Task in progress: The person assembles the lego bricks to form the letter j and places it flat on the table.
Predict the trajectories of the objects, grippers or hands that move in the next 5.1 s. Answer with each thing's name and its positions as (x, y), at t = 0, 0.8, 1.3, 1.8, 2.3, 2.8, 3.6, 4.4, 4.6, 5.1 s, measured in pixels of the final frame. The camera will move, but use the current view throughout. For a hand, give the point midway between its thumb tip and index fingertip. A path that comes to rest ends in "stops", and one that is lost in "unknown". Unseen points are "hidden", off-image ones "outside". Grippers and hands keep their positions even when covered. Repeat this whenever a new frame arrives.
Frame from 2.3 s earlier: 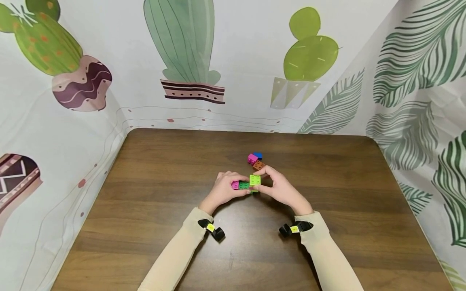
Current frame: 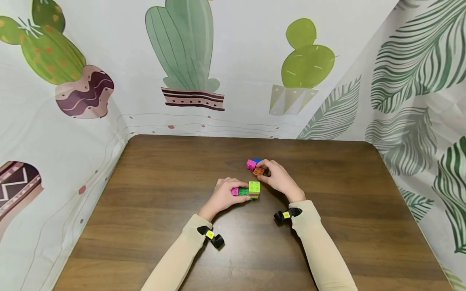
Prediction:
orange lego brick: (258, 171) (262, 167) (256, 178) (255, 182) stops
right hand: (258, 173) (263, 168) (258, 181) (256, 185) (256, 185) (256, 186) (256, 187) (255, 187) (255, 185) (263, 169)

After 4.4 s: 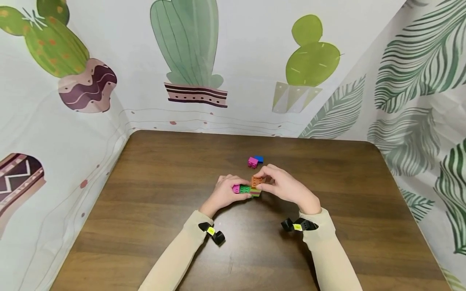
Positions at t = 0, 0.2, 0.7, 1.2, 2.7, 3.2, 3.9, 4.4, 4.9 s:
pink lego brick: (253, 162) (253, 162) (253, 162) (252, 162) (265, 165) (263, 168) (259, 174) stops
right hand: (257, 184) (257, 183) (265, 167) (253, 161) (266, 165) (265, 168) (261, 176) (259, 179) (259, 180)

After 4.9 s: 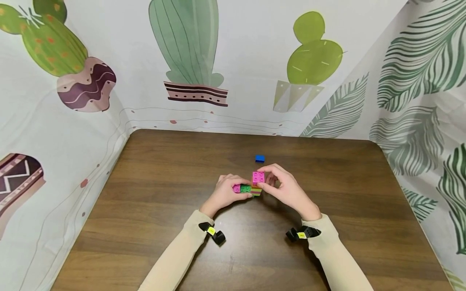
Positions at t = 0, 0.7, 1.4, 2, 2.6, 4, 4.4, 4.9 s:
multicolored lego assembly with green base: (248, 189) (248, 189) (248, 189) (248, 189) (248, 189) (254, 199) stops
pink lego brick: (258, 177) (258, 179) (257, 179) (257, 179) (257, 179) (265, 188) (267, 182) (265, 173)
left hand: (252, 191) (252, 191) (252, 191) (252, 191) (252, 191) (246, 197) stops
right hand: (259, 180) (259, 182) (258, 182) (258, 182) (259, 181) (267, 189) (269, 185) (267, 175)

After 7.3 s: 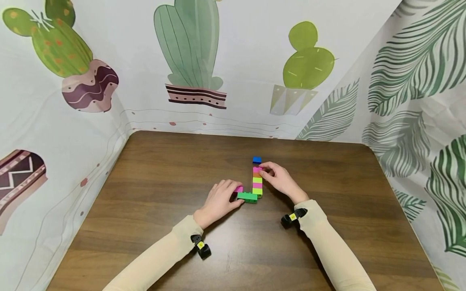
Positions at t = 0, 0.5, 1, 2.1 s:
right hand: (261, 170) (263, 162) (258, 159) unknown

